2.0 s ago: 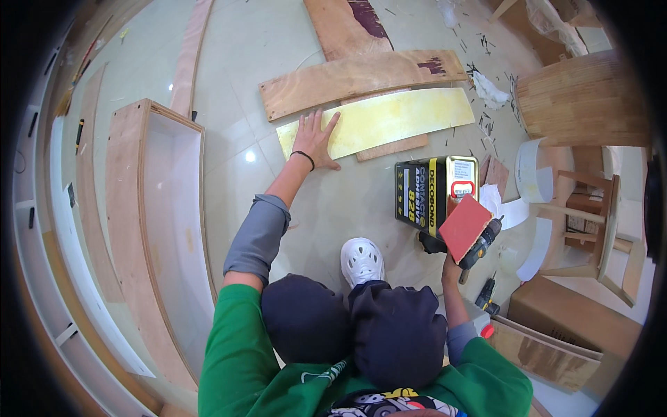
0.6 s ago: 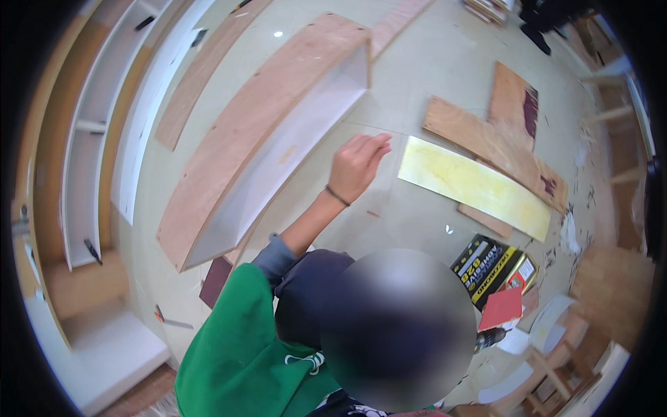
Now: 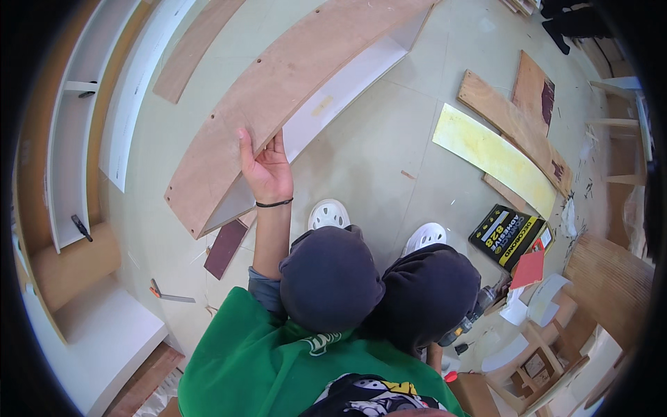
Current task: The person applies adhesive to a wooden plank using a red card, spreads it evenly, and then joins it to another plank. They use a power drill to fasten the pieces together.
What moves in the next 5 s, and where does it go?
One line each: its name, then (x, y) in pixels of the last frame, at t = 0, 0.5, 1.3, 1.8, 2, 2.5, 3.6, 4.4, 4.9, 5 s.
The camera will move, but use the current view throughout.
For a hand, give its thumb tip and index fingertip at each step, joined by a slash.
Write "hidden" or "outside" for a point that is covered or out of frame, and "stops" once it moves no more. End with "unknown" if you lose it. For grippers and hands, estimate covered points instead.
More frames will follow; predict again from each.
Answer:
gray and orange cordless drill: (466, 318) (477, 309) (529, 118) (616, 118) hidden (644, 168) (637, 167) (561, 176) (545, 190) (547, 188)
long plywood drawer box with white interior: (292, 96) (282, 96) (287, 106) (275, 103) (266, 99) (266, 101) (266, 101) (263, 72) (265, 79) (265, 78)
left hand: (239, 133)/(251, 118) (222, 139)/(227, 127) (169, 113)/(177, 101) (176, 106)/(183, 102) (173, 110)/(177, 115) (313, 136)/(334, 134) (333, 138)/(337, 139) (413, 76)/(387, 41) (408, 91)/(387, 57) (408, 91)/(388, 56)
right hand: (459, 330)/(471, 328) (465, 292)/(483, 285) (512, 118)/(528, 99) unknown

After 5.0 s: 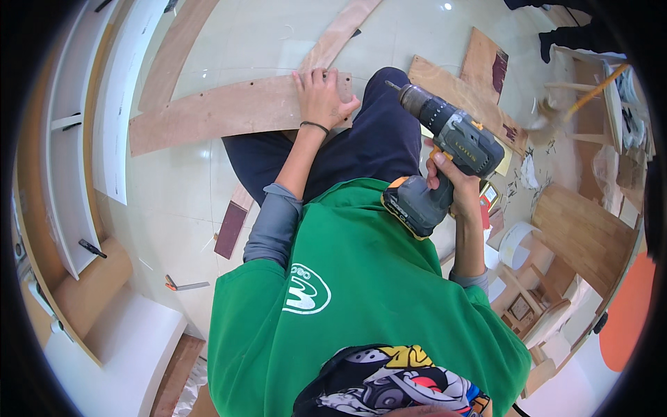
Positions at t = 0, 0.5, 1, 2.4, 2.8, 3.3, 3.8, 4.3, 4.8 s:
gray and orange cordless drill: (446, 167) (436, 167) (436, 169) (413, 95) (412, 60) (409, 74) stops
long plywood drawer box with white interior: (245, 107) (240, 109) (240, 110) (235, 112) (229, 113) stops
left hand: (353, 96)/(334, 70) (354, 95)/(334, 70) (353, 95)/(334, 70) (354, 83)/(338, 69) (370, 100)/(341, 72) (363, 98)/(338, 72) (364, 97)/(339, 70) (367, 88)/(357, 76) (361, 83)/(354, 77)
right hand: (434, 154)/(430, 143) (429, 154)/(423, 144) (430, 154)/(426, 144) (389, 96)/(395, 85) (398, 72)/(394, 61) (395, 86)/(394, 75) (398, 84)/(395, 73) (397, 82)/(393, 74) (390, 81)/(391, 77)

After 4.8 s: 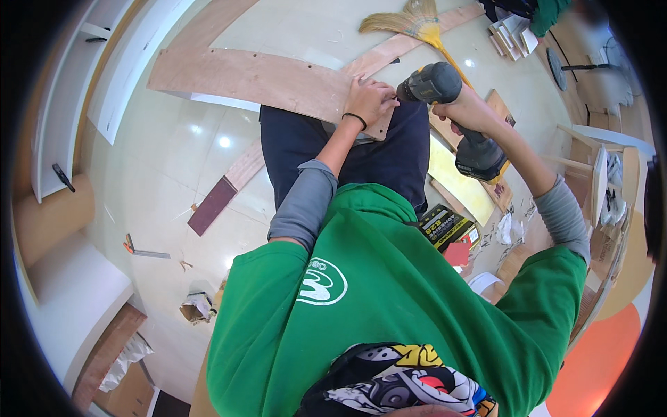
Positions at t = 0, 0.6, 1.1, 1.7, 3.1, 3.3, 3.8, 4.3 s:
gray and orange cordless drill: (454, 113) (456, 134) (450, 130) (454, 122) (458, 88) (465, 104) (439, 158) (438, 154)
left hand: (399, 104)/(393, 97) (396, 94)/(393, 92) (397, 95)/(397, 92) (400, 95)/(397, 91) (401, 100)/(395, 97) (397, 89)/(393, 88) (397, 88)/(384, 83) (403, 100)/(385, 82)
right hand: (437, 109)/(437, 106) (435, 130)/(438, 119) (432, 122)/(435, 117) (436, 112)/(437, 109) (443, 91)/(443, 86) (450, 107)/(448, 97) (426, 163)/(428, 151) (426, 158)/(426, 142)

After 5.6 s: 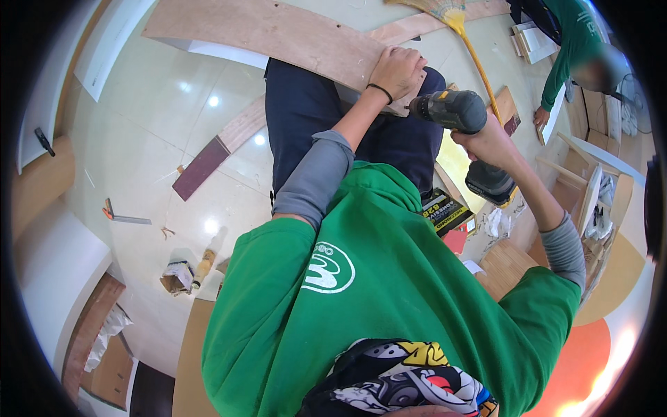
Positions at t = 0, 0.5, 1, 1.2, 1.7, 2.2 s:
gray and orange cordless drill: (467, 136) (475, 135) (479, 131) (480, 130) (483, 132) (498, 133)
left hand: (426, 67)/(417, 61) (404, 108)/(408, 96) (410, 111)/(407, 102) (407, 109)/(406, 102) stops
right hand: (457, 135)/(458, 125) (460, 137)/(459, 123) (463, 131)/(462, 119) (464, 131)/(463, 120) (467, 133)/(467, 122) (484, 124)/(481, 113)

